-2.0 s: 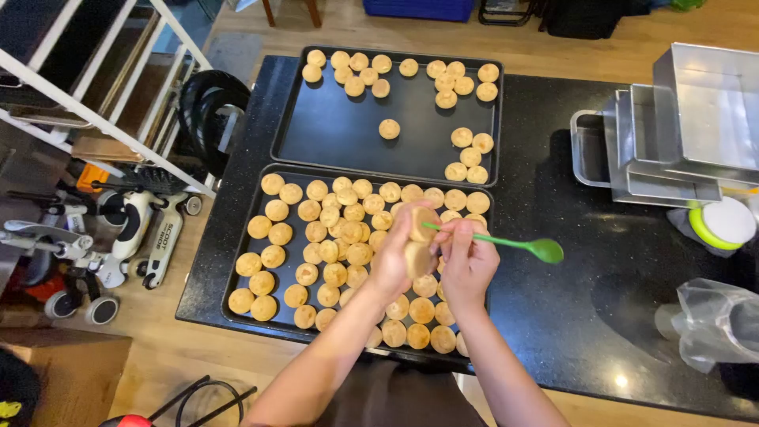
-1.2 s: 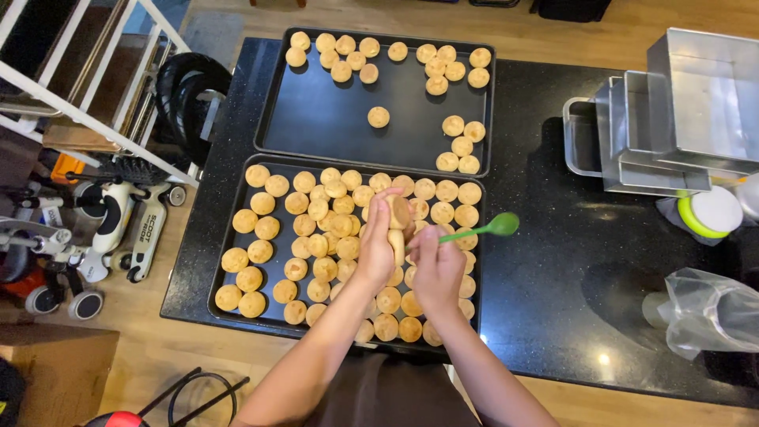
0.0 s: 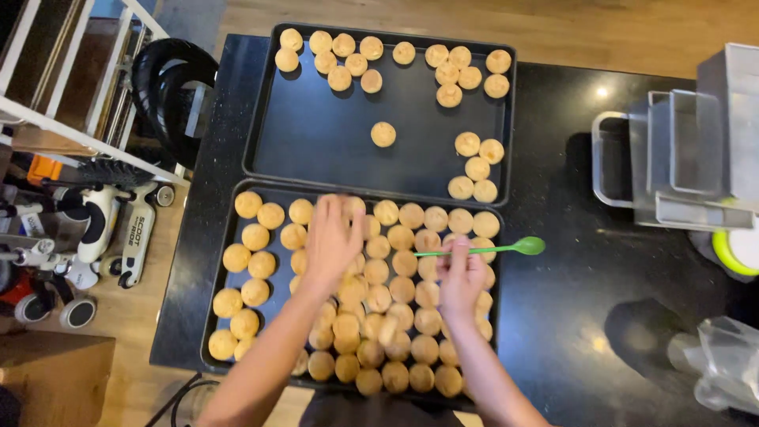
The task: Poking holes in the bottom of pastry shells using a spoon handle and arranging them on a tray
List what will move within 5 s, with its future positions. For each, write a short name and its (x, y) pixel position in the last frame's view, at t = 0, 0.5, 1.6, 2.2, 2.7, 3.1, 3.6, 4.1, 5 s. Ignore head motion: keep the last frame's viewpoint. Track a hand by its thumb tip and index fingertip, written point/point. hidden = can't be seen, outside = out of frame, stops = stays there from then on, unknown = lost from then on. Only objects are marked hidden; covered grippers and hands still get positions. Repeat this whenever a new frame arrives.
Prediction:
green plastic spoon: (486, 250) (504, 195) (495, 204) (517, 202) (515, 284) (558, 317) (611, 345) (549, 367) (506, 315)
round pastry shell: (356, 64) hidden hidden hidden (433, 248) (442, 271) (453, 296) (442, 298) (434, 293)
round pastry shell: (371, 81) (371, 81) (380, 112) (395, 104) (426, 290) (436, 310) (449, 332) (441, 331) (432, 330)
round pastry shell: (339, 78) hidden (329, 86) (332, 93) stops
left hand: (361, 211)/(345, 203) (370, 96)/(373, 58) (390, 133)/(381, 78) (389, 85)/(399, 92) (406, 214)/(452, 224) (458, 278)/(486, 266) (415, 258)/(457, 257) (407, 256)/(447, 255) (400, 260)/(431, 253)
right hand: (462, 238)/(443, 251) (479, 187)/(457, 204) (471, 194)/(451, 207) (491, 186)/(466, 198) (454, 245)/(434, 259) (501, 295)/(474, 308) (557, 318)/(514, 330) (504, 351)/(473, 362) (475, 302)/(450, 322)

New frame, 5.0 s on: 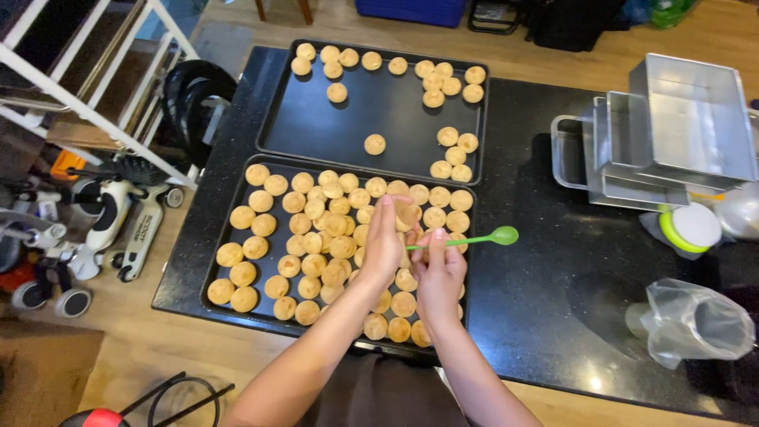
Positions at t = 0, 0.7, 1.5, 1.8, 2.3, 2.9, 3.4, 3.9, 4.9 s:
green plastic spoon: (465, 241) (458, 250) (447, 268) (466, 243) (484, 183) (465, 138) (478, 150) (484, 167) (474, 211)
round pastry shell: (404, 215) (401, 218) (364, 236) hidden hidden hidden hidden hidden hidden
round pastry shell: (349, 57) (349, 57) (349, 57) (349, 57) (349, 57) (350, 59) (369, 95) (405, 164) hidden
round pastry shell: (333, 69) (333, 69) (333, 69) (333, 69) (333, 69) hidden hidden (390, 194) (418, 266)
left hand: (380, 197)/(407, 197) (379, 202)/(410, 206) (370, 230)/(364, 229) (386, 237)/(362, 225) (334, 97)/(312, 83) (365, 79)/(352, 52) (381, 100)/(375, 84) (387, 154)/(419, 152) (421, 222)/(442, 207)
right hand: (440, 233)/(419, 247) (439, 239)/(418, 247) (436, 256)/(422, 263) (453, 232)/(437, 238) (470, 174)/(453, 184) (453, 133)/(435, 145) (463, 143)/(447, 153) (443, 152)/(425, 164) (445, 210)/(431, 231)

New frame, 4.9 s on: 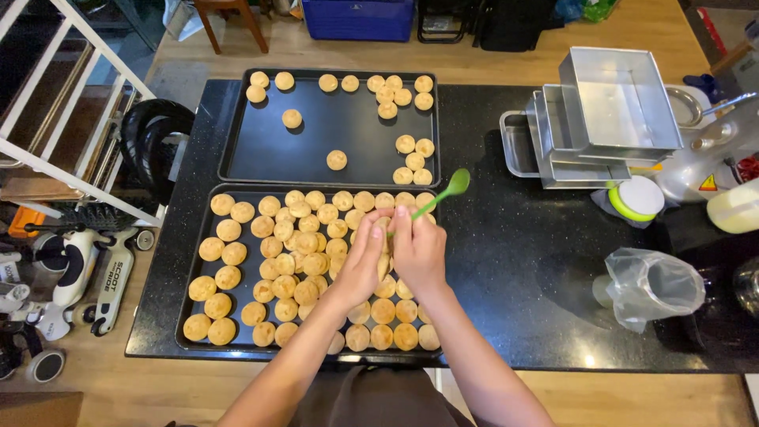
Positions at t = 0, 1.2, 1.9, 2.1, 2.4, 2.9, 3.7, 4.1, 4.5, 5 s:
green plastic spoon: (429, 206) (427, 249) (425, 242) (426, 267) (413, 240) (416, 258) (404, 263) (432, 254) (468, 226) (509, 236)
round pastry shell: hidden (357, 221) (365, 235) (362, 236) (365, 243) (345, 247) (345, 248) hidden hidden hidden
round pastry shell: (383, 266) (354, 255) (366, 266) (359, 263) (368, 279) (356, 268) (359, 275) hidden hidden hidden
left hand: (380, 224)/(401, 207) (335, 209)/(362, 196) (343, 222)/(369, 217) (340, 222)/(370, 218) (346, 229)/(370, 223) (326, 238)/(348, 234) (326, 238)/(344, 232) (335, 203)/(324, 202) (362, 198)/(343, 182) (407, 178)/(418, 164)
right hand: (402, 209)/(393, 231) (388, 240)/(371, 258) (402, 238)/(386, 255) (389, 248)/(375, 266) (389, 242)/(377, 270) (389, 247)/(372, 262) (375, 258)/(364, 273) (411, 246)/(394, 256) (451, 213)/(433, 222) (493, 224)/(473, 229)

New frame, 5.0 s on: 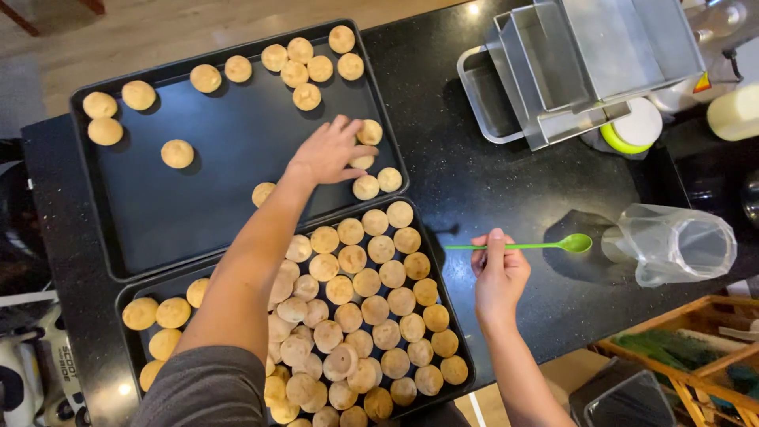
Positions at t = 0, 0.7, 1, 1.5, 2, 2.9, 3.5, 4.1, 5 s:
green plastic spoon: (522, 246) (481, 231) (475, 297) (483, 346) (481, 317) (472, 368) (444, 353) (409, 327) (464, 253)
round pastry shell: (347, 166) (339, 197) (376, 258) (383, 315) (373, 300) (360, 309) (363, 301) (360, 315) hidden
round pastry shell: (362, 159) (350, 244) (392, 337) outside (396, 408) (382, 404) (383, 388) hidden hidden
left hand: (364, 176)/(372, 154) (317, 192)/(338, 179) (344, 259)/(380, 232) (366, 335)/(401, 290) (351, 315)/(386, 283) (327, 316)/(364, 294) (338, 309)/(363, 282) (331, 324)/(356, 300) (339, 273)/(312, 267)
right hand: (497, 232)/(474, 244) (446, 223)/(425, 238) (417, 291)/(402, 306) (415, 351)/(402, 366) (424, 311)/(401, 324) (417, 378)/(398, 388) (397, 359)/(389, 374) (380, 347)/(380, 367) (438, 248)/(421, 266)

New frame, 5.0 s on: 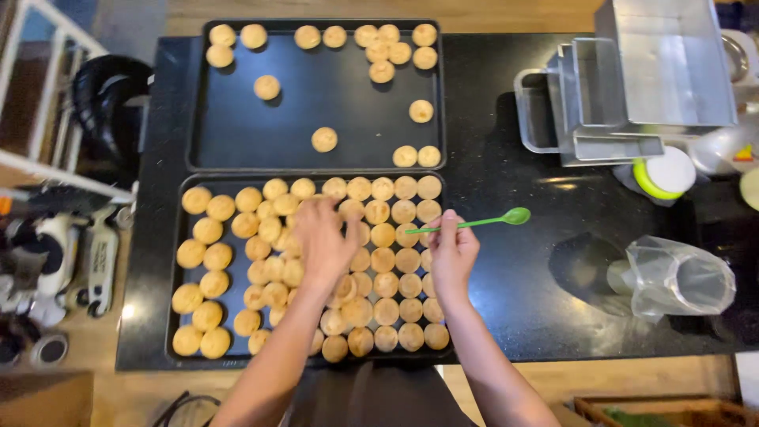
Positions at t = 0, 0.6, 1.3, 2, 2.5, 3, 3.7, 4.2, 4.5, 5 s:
green plastic spoon: (471, 223) (538, 244) (558, 239) (505, 278) (498, 266) (473, 316) (463, 274) (439, 273) (413, 287) (468, 228)
round pastry shell: (429, 157) (408, 133) (426, 197) (407, 257) (409, 256) (400, 252) (396, 248) (377, 252) (358, 257) hidden
round pastry shell: (406, 157) (406, 187) (407, 233) (385, 295) (388, 291) (386, 286) (390, 280) (376, 283) hidden hidden
left hand: (359, 217)/(339, 206) (416, 149)/(412, 136) (408, 178)/(443, 175) (384, 231)/(424, 220) (392, 230)/(431, 222) (373, 225)/(418, 226) (373, 228)/(402, 232) (354, 244)/(383, 242) (348, 239)/(350, 230) (380, 230)/(347, 216)
right hand: (450, 213)/(430, 225) (517, 227)/(493, 234) (520, 208)/(482, 218) (453, 252)/(428, 268) (452, 243)/(423, 256) (421, 295)/(400, 313) (427, 267)/(405, 284) (408, 267)/(388, 280) (381, 276)/(371, 289) (446, 214)/(427, 226)

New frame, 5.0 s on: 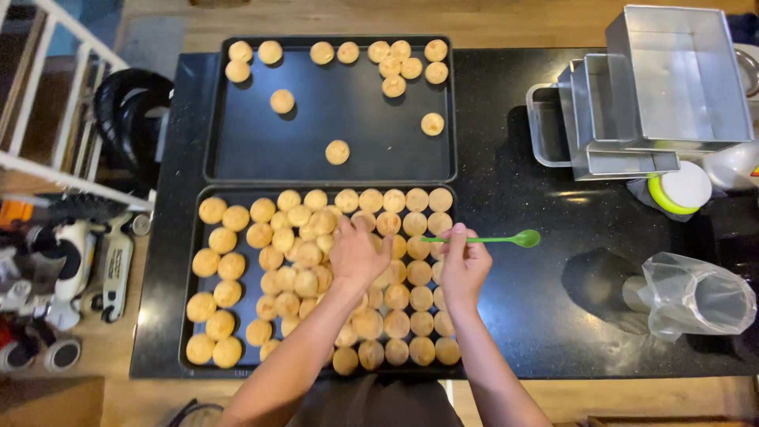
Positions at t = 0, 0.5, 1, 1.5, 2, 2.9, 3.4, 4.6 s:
green plastic spoon: (484, 240) (508, 197) (511, 197) (533, 174) (552, 240) (533, 239) (527, 323) (486, 290)
round pastry shell: (432, 123) (428, 143) (425, 165) (421, 189) (444, 254) (453, 294) (431, 280) (411, 286)
round pastry shell: (410, 68) (410, 68) (408, 86) (436, 157) (465, 217) (454, 239) (448, 251) (425, 258)
left hand: (395, 240)/(363, 225) (436, 135)/(439, 115) (423, 103)/(415, 86) (422, 144)/(447, 142) (444, 197)/(477, 192) (463, 256)/(483, 249) (424, 231)/(460, 221) (413, 237)/(427, 231)
right hand: (462, 225)/(443, 237) (484, 179)/(464, 188) (490, 182)/(466, 198) (507, 154)/(480, 165) (513, 213)/(482, 227) (497, 239)/(474, 263) (486, 299)/(458, 312) (445, 277)/(423, 289)

